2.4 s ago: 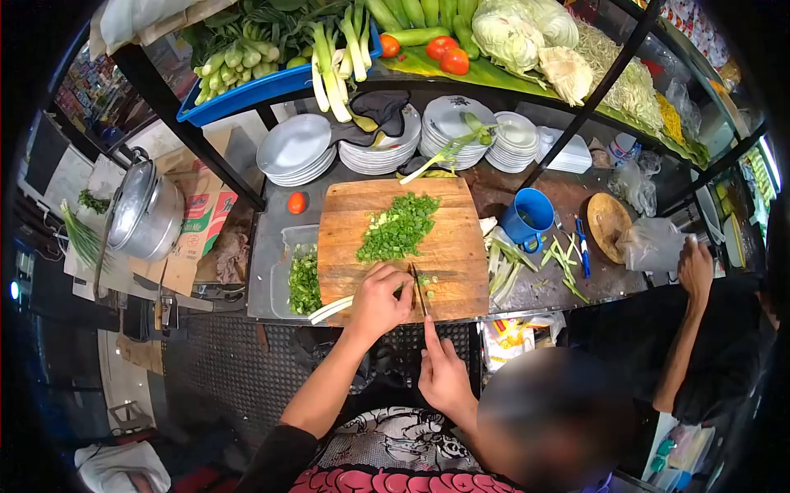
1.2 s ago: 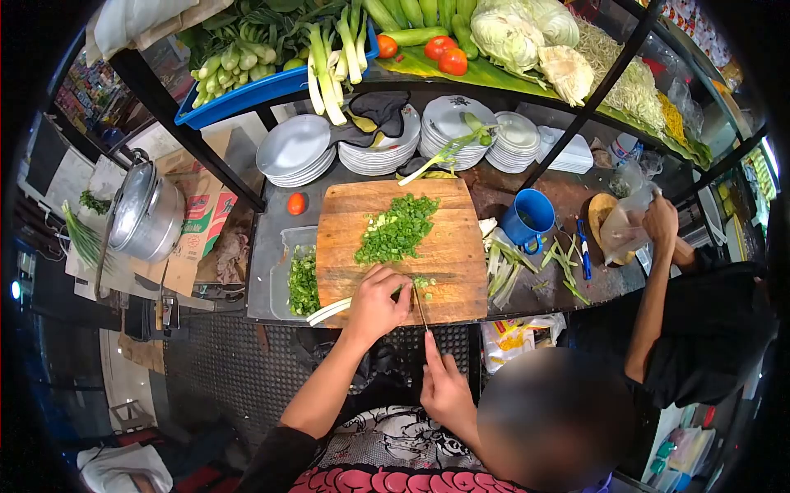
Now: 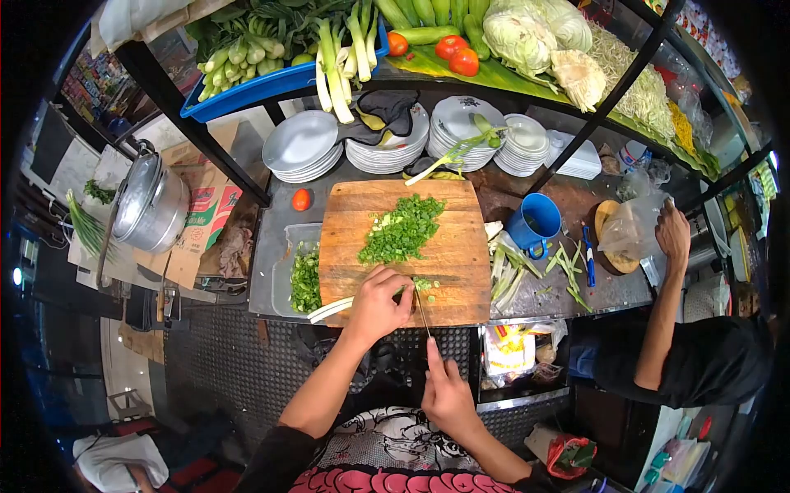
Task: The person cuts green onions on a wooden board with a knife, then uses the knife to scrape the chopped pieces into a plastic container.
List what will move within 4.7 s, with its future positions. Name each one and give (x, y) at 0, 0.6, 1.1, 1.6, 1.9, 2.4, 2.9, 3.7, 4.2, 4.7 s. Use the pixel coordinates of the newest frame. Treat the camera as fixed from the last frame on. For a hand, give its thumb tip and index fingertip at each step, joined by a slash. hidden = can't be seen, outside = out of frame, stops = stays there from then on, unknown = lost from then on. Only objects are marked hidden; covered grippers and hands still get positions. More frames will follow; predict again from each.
kitchen knife: (425, 318) (421, 309) (426, 329) (419, 310) (416, 307) (425, 338) (418, 308) (418, 323) (420, 309) (416, 307)
right hand: (428, 380)/(434, 337) (427, 371)/(430, 329) (432, 389)/(437, 350) (422, 374)/(428, 331) (419, 368)/(425, 327) (425, 399)/(432, 361) (416, 368)/(425, 329) (420, 383)/(427, 345) (419, 367)/(427, 331) (418, 367)/(425, 327)

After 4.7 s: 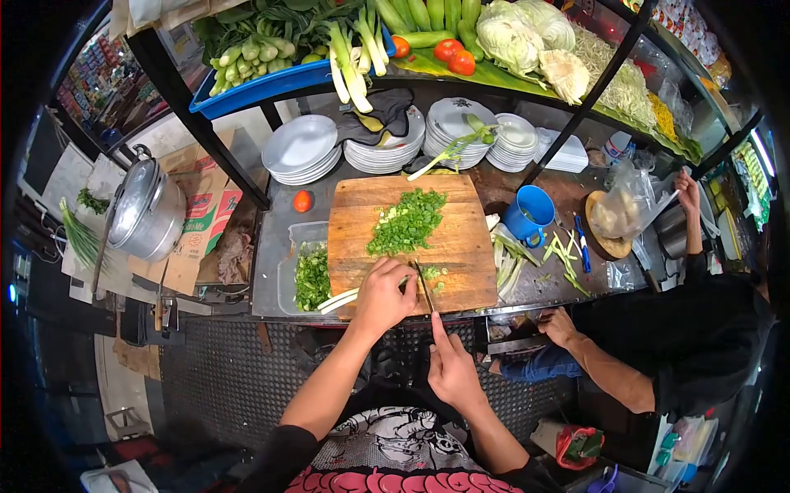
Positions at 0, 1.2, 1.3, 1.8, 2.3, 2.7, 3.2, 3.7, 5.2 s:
kitchen knife: (427, 293) (425, 292) (426, 295) (427, 295) (423, 290) (446, 310) (419, 295) stops
right hand: (432, 353)/(437, 312) (433, 354)/(436, 310) (438, 359)/(439, 316) (436, 353)/(439, 314) (435, 350)/(436, 306) (463, 366)/(461, 328) (438, 350)/(434, 312) stops

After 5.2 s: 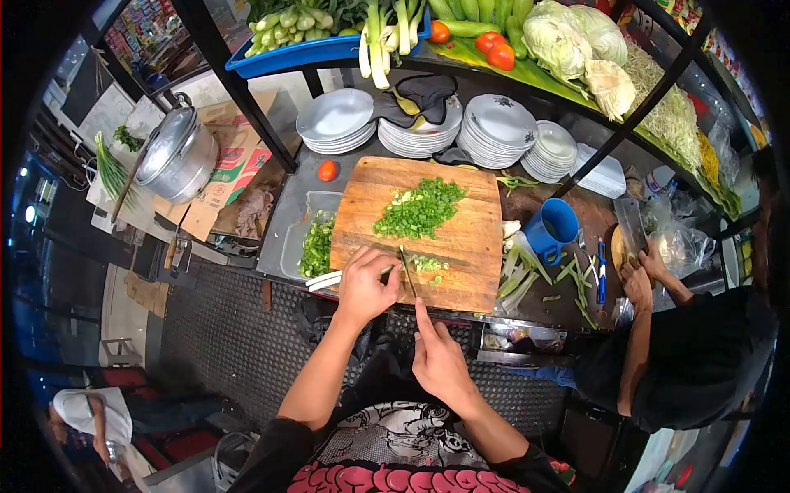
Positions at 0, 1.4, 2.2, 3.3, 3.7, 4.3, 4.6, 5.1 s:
kitchen knife: (411, 280) (406, 279) (417, 304) (413, 300) (409, 286) (403, 271) (417, 298) (402, 274)
right hand: (418, 343)/(423, 298) (413, 341)/(417, 296) (424, 367)/(427, 325) (419, 363)/(424, 320) (413, 346)/(418, 304) (407, 335)/(415, 291) (421, 361)/(427, 317) (407, 337)/(412, 292)

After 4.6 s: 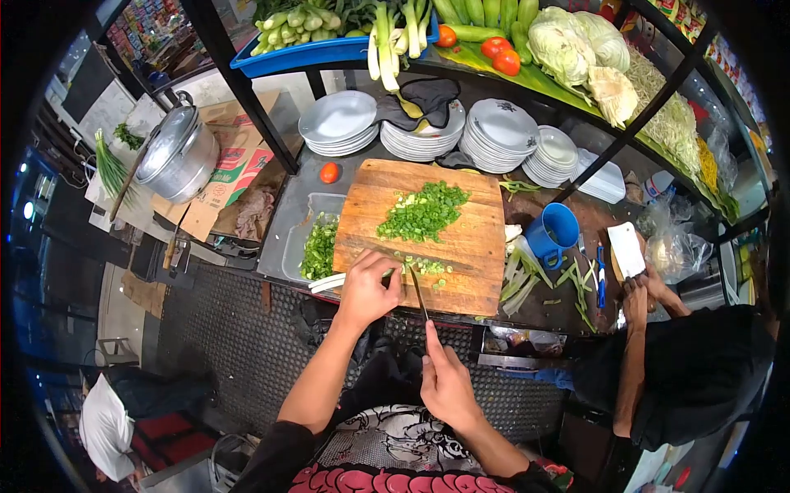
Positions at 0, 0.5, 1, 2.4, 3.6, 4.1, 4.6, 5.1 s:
kitchen knife: (421, 301) (406, 277) (416, 294) (406, 288) (407, 290) (406, 289) (422, 312) (408, 290)
right hand: (425, 364)/(431, 320) (410, 340)/(416, 295) (422, 357)/(427, 314) (410, 351)/(416, 305) (411, 350)/(417, 307) (411, 350)/(416, 307) (427, 373)/(432, 332) (414, 349)/(418, 308)

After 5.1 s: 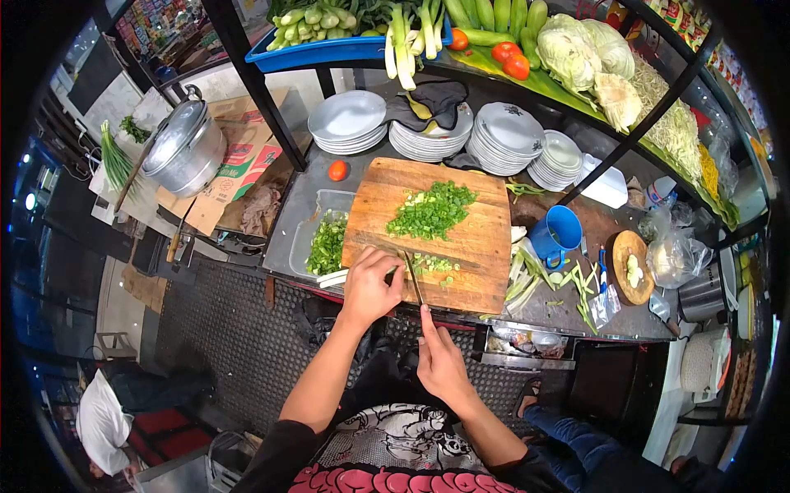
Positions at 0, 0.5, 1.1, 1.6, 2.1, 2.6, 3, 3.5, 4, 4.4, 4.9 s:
kitchen knife: (416, 286) (413, 280) (416, 284) (410, 278) (427, 300) (413, 287) (420, 303) (416, 289) (413, 286) (427, 305) (411, 287)
bunch of green onion stalks: (343, 276) (343, 277) (343, 277) (342, 277) (343, 277) (342, 276) (342, 277) (342, 276) (343, 277) (343, 276) (322, 277)
left hand: (398, 268)/(399, 263) (399, 266)/(400, 262) (396, 268)/(398, 263) (397, 268)/(398, 263) (396, 268)/(397, 263) (396, 269)/(397, 263) (396, 269)/(397, 263) (395, 269)/(396, 264) (395, 266)/(397, 261) (395, 265)/(396, 260) (379, 263)/(381, 259)
right hand: (420, 345)/(426, 304) (422, 340)/(423, 297) (421, 345)/(427, 303) (414, 340)/(420, 295) (431, 362)/(437, 320) (417, 348)/(421, 304) (428, 364)/(430, 322) (424, 347)/(426, 308) (425, 344)/(424, 303) (445, 364)/(442, 323) (432, 341)/(428, 303)

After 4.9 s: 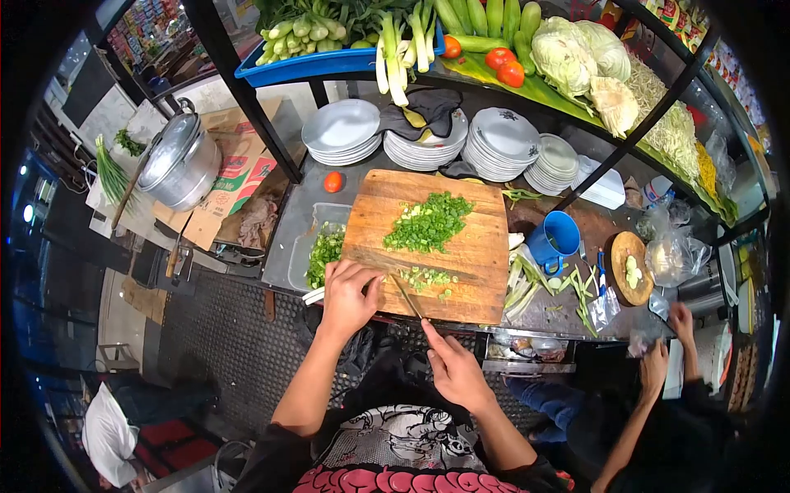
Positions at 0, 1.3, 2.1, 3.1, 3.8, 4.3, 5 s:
kitchen knife: (410, 302) (456, 301) (425, 266) (432, 294) (424, 295) (421, 288) (424, 298)
bunch of green onion stalks: (321, 295) (321, 285) (310, 297) (346, 286) stops
left hand: (377, 279)/(379, 275) (375, 276)/(376, 272) (361, 278)/(362, 272) (404, 278)/(404, 275) stops
right hand: (432, 354)/(427, 317) (488, 313)/(476, 293) (463, 283)/(446, 261) (440, 348)/(448, 308) (438, 350)/(438, 311) (432, 346)/(431, 302) (436, 354)/(437, 313)

